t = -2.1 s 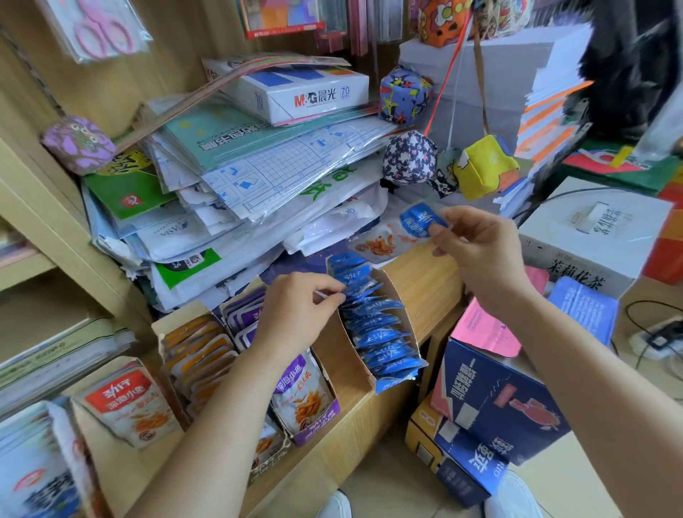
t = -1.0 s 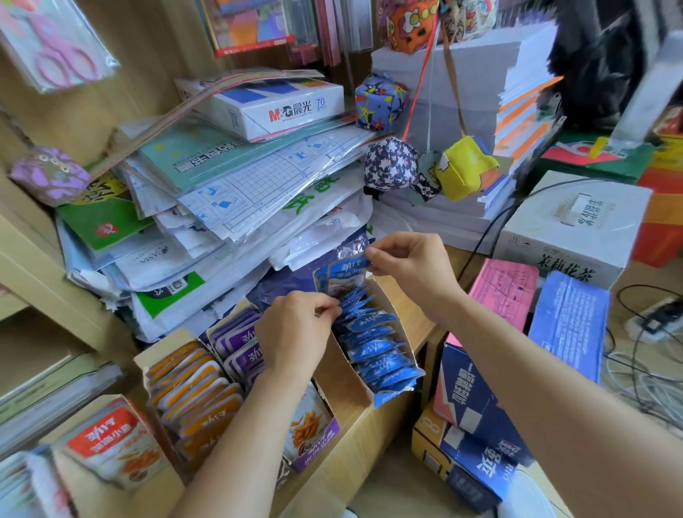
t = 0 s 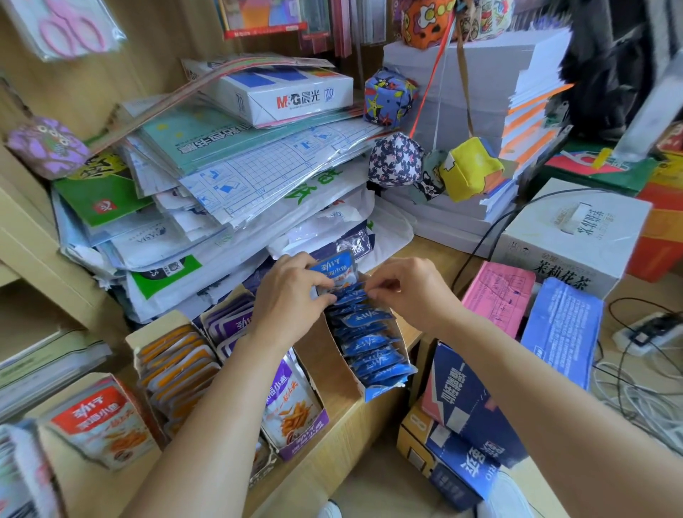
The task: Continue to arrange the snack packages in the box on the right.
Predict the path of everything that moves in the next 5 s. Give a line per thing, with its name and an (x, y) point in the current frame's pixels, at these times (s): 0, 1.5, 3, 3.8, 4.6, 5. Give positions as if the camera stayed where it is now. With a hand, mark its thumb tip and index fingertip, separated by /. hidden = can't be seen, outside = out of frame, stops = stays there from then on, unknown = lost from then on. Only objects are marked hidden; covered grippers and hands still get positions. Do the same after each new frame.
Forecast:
left hand: (334, 295)/(332, 283) (341, 295)/(340, 298) (316, 281)/(318, 285) (340, 306)/(331, 310) (342, 311)/(330, 314) (350, 321)/(338, 312)
right hand: (373, 292)/(367, 291) (376, 296)/(385, 287) (363, 302)/(358, 299) (388, 302)/(386, 298) (377, 324)/(373, 323) (382, 308)/(378, 308)

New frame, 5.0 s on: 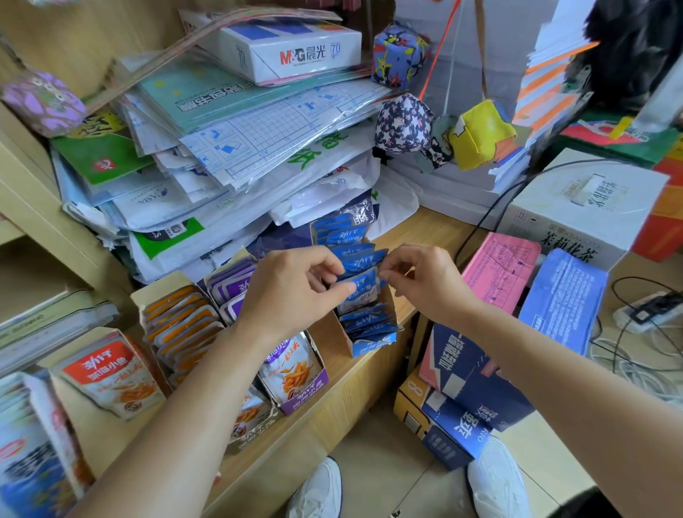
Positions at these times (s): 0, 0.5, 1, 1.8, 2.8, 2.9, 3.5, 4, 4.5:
left hand: (351, 284)/(340, 275) (341, 300)/(341, 281) (339, 293)/(344, 287) (344, 284)/(342, 280) (352, 332)/(346, 329) (350, 315)/(344, 315) (355, 330)/(360, 312) (342, 305)/(346, 305) (347, 303)/(348, 308)
right hand: (384, 274)/(380, 274) (378, 276)/(381, 263) (377, 266)/(370, 262) (383, 312)/(381, 307) (387, 319)/(405, 313) (393, 312)/(409, 315) (403, 326)/(392, 317) (397, 334)/(391, 324) (404, 310)/(398, 309)

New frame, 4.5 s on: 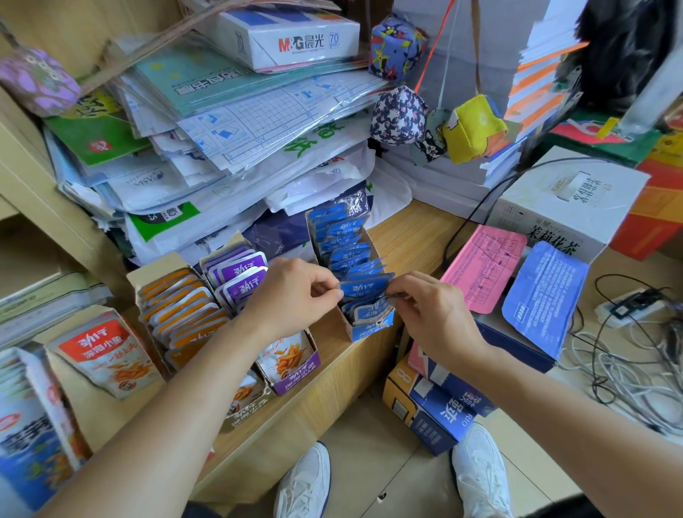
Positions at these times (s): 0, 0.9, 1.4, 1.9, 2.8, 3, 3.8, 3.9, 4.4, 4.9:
cardboard display box of blue snack packets: (352, 274) (354, 267) (355, 270) (353, 271) (337, 285) (335, 285) (341, 289) stops
left hand: (340, 288)/(341, 293) (370, 294)/(358, 296) (359, 306)/(355, 299) (356, 285)/(349, 293) (300, 241)/(299, 245) (303, 248)/(301, 248) (306, 258)/(310, 257) (307, 262)/(313, 262) (300, 249)/(298, 252) (314, 263)/(312, 256)
right hand: (395, 296)/(389, 295) (343, 309)/(388, 248) (360, 307)/(380, 252) (361, 303)/(380, 250) (331, 301)/(336, 258) (320, 278)/(331, 242) (340, 257)/(332, 251) (342, 258)/(332, 244) (332, 266)/(329, 254) (337, 263)/(333, 249)

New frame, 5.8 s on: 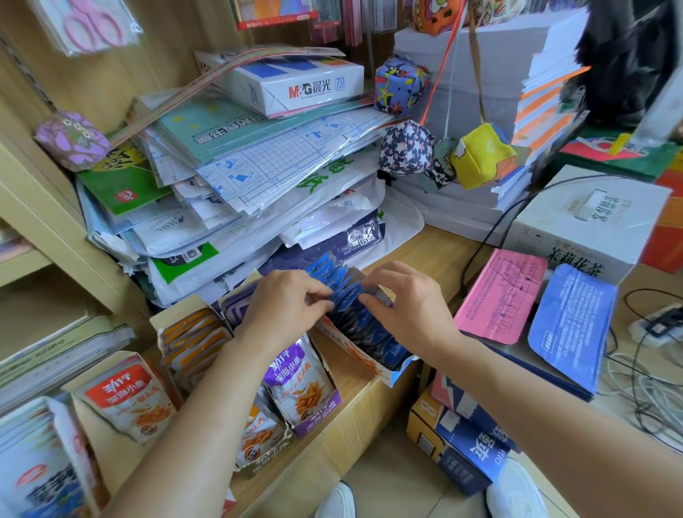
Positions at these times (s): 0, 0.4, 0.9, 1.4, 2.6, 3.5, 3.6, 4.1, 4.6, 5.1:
left hand: (333, 300)/(332, 289) (334, 299)/(330, 292) (337, 297)/(335, 291) (324, 292)/(337, 281) (340, 287)/(328, 291) (331, 308)/(324, 302) (327, 304)/(324, 304) (326, 309)/(328, 299) (328, 304)/(327, 298) (397, 366)/(397, 335)
right hand: (363, 295)/(361, 283) (366, 306)/(359, 284) (361, 327)/(366, 265) (367, 308)/(367, 301) (367, 323)/(371, 268) (377, 296)/(367, 294) (377, 295)/(367, 293) (365, 288)/(356, 259) (371, 285)/(353, 258) (415, 330)/(402, 304)

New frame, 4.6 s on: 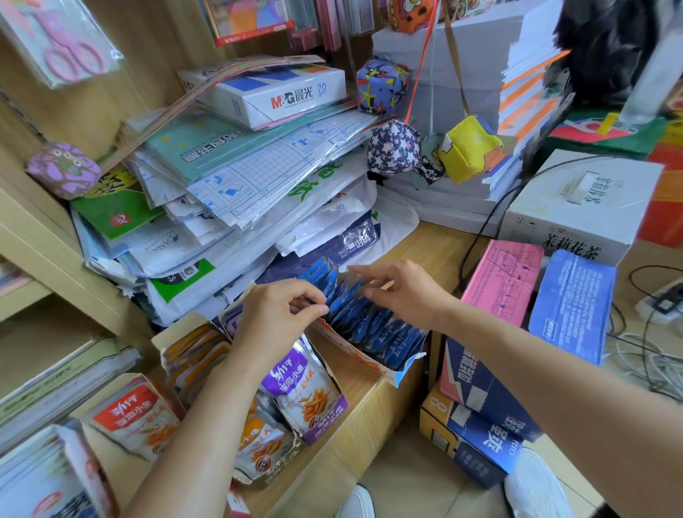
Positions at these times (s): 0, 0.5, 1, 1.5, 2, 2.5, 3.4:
cardboard display box of blue snack packets: (367, 324) (367, 324) (367, 324) (364, 326) (334, 329) (328, 333) (328, 333)
left hand: (327, 309)/(325, 304) (399, 366)/(397, 335) (411, 368)/(395, 350) (354, 352)/(350, 330) (287, 361)/(287, 343) (248, 343)/(241, 326) (281, 353)/(244, 304)
right hand: (368, 287)/(347, 261) (415, 329)/(400, 304) (414, 340)/(417, 311) (389, 380)/(407, 304) (352, 382)/(369, 324) (348, 339)/(350, 289) (288, 334)/(283, 275)

